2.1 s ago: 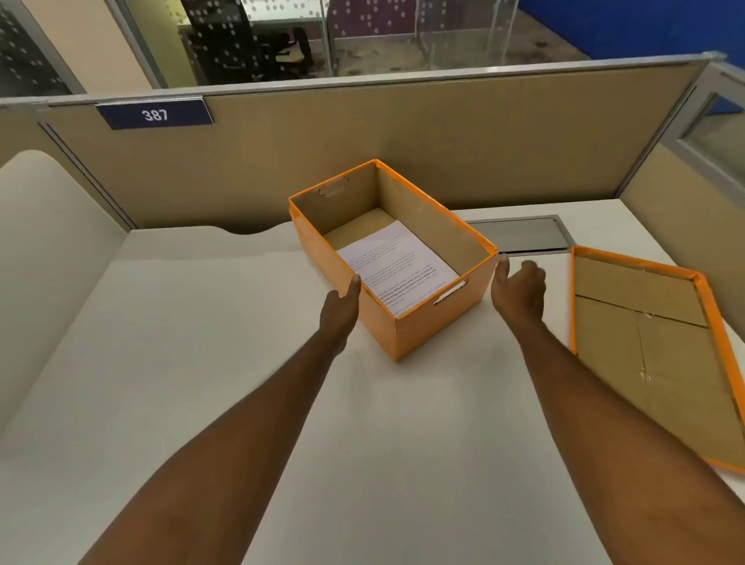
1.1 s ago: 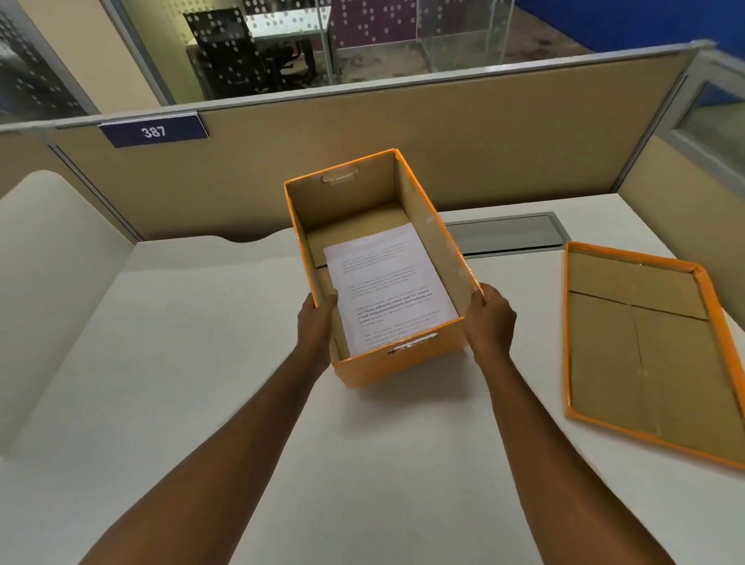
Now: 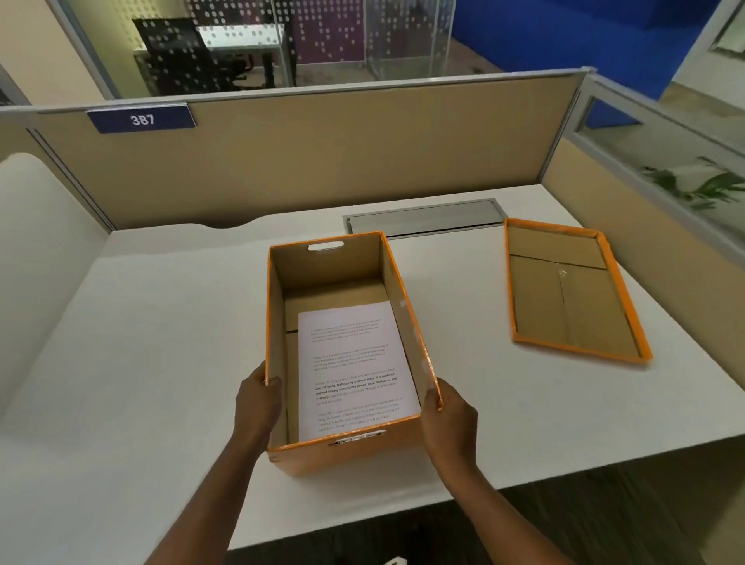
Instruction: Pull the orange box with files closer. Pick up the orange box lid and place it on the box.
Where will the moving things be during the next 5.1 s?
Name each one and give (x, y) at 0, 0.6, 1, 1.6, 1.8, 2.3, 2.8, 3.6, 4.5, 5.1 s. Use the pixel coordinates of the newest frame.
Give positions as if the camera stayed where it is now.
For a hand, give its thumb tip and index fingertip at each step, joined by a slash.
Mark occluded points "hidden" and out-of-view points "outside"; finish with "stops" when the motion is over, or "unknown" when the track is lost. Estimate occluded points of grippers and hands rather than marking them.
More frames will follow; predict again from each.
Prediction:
orange cardboard box: (347, 352) (345, 334) stops
orange box lid: (570, 288) (570, 288) (570, 288) (570, 288) (566, 291) (554, 291) (546, 273) (428, 182) (361, 299) (345, 321)
left hand: (276, 378)/(289, 370) (353, 335)/(346, 327) (472, 307)/(468, 309) (532, 308)/(507, 313) (533, 310)/(504, 312) (512, 315)/(511, 318) (488, 318)/(496, 315) (491, 202)/(470, 210) (287, 302)/(279, 291) (284, 333)/(264, 317)
right hand: (431, 386)/(423, 388) (463, 344)/(458, 353) (496, 326)/(490, 337) (596, 309)/(618, 312) (617, 318)/(642, 323) (628, 325)/(631, 323) (628, 289)/(625, 288) (450, 264)/(463, 238) (433, 310)/(449, 311) (412, 331)/(422, 331)

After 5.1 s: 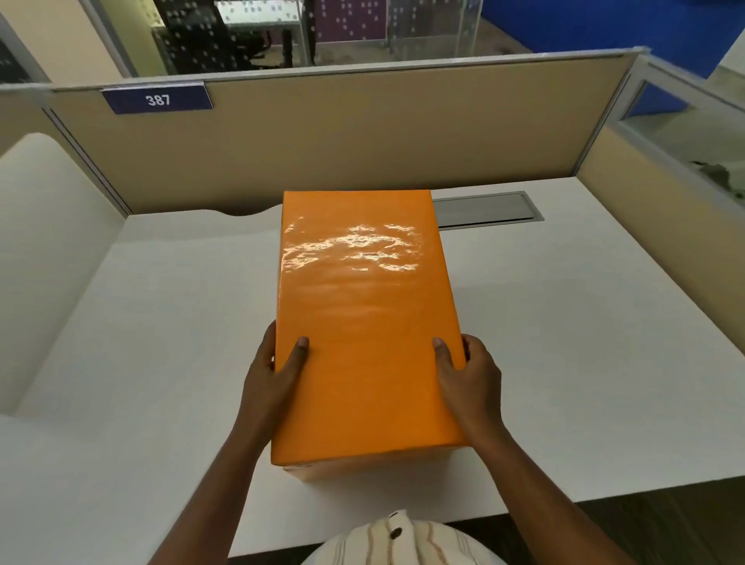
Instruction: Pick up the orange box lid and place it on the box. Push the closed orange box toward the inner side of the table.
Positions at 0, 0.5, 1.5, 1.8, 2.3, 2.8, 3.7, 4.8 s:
left hand: (301, 336)/(280, 316) (295, 335)/(281, 318) (308, 334)/(275, 311) (295, 292)/(269, 278) (309, 263)/(283, 247) (310, 265)/(283, 246) (298, 219)/(302, 229) (283, 309)/(268, 311)
right hand: (439, 338)/(448, 336) (424, 331)/(447, 326) (413, 331)/(429, 302) (408, 298)/(427, 278) (391, 261)/(411, 242) (390, 261)/(410, 242) (402, 212)/(406, 225) (418, 290)/(440, 281)

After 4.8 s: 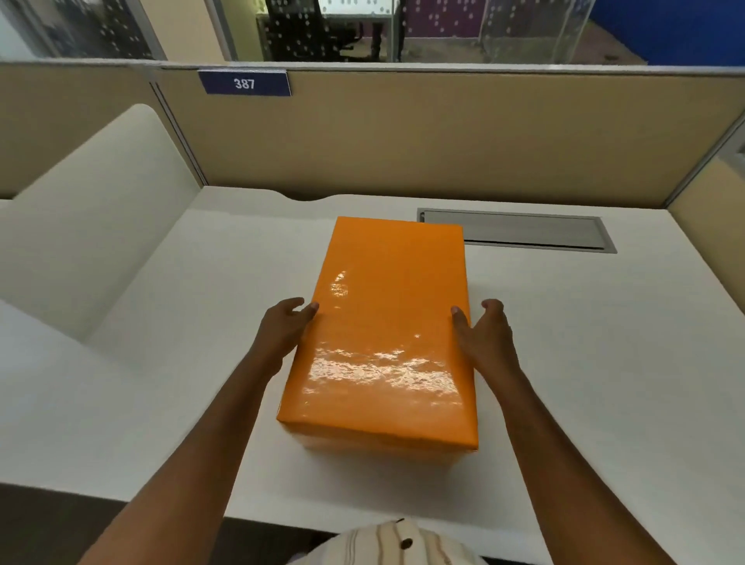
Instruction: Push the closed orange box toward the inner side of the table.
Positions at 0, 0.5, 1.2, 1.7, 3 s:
orange cardboard box: (375, 447) (391, 456) (347, 424) (247, 316) (163, 253)
orange box lid: (387, 324) (390, 326) (368, 306) (279, 229) (186, 184)
left hand: (316, 300)/(303, 299) (315, 351)/(309, 330) (281, 319)/(289, 320) (198, 238)/(200, 232) (125, 194)/(122, 203)
right hand: (454, 308)/(480, 303) (464, 351)/(468, 342) (442, 334)/(447, 324) (332, 242)/(343, 239) (219, 196)/(235, 197)

